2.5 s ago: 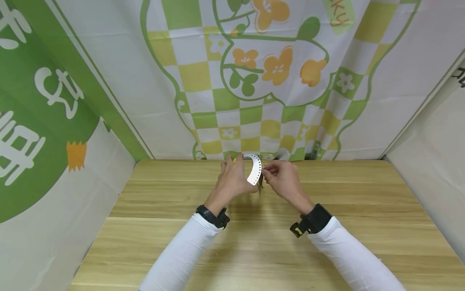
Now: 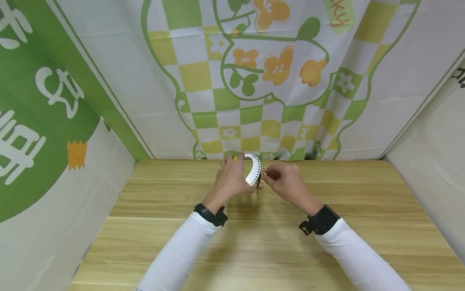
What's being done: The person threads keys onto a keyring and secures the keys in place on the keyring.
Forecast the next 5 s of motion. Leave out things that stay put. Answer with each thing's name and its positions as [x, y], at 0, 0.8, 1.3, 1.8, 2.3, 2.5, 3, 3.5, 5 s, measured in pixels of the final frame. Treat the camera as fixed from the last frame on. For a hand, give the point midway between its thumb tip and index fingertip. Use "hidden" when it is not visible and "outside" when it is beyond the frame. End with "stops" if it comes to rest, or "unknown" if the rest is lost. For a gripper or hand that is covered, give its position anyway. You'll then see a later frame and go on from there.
metal key organizer ring with yellow grip: [250, 169] [254, 174] [258, 176] [255, 167] [253, 160] [252, 160] [253, 154] [254, 152] [256, 188]
key with black tag: [259, 183] [262, 191] [264, 195] [258, 192] [255, 189] [248, 188] [247, 181] [249, 177] [250, 215]
left hand: [242, 170] [245, 174] [249, 175] [237, 169] [234, 163] [231, 157] [233, 152] [234, 152] [236, 184]
right hand: [257, 175] [256, 160] [253, 163] [260, 162] [262, 164] [260, 163] [259, 157] [262, 153] [264, 189]

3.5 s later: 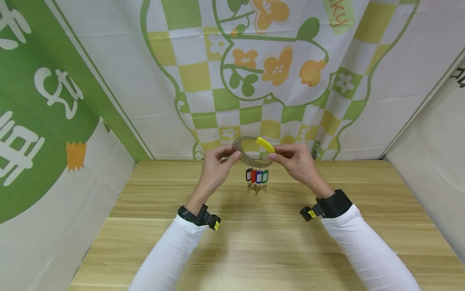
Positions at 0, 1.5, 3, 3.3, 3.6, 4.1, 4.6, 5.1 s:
metal key organizer ring with yellow grip: [254, 152] [256, 188] [252, 175] stops
key with black tag: [248, 177] [250, 215] [247, 204] [247, 204] [247, 202] [247, 201] stops
left hand: [234, 152] [236, 185] [233, 173] [234, 175] [235, 174] stops
right hand: [262, 154] [264, 189] [260, 174] stops

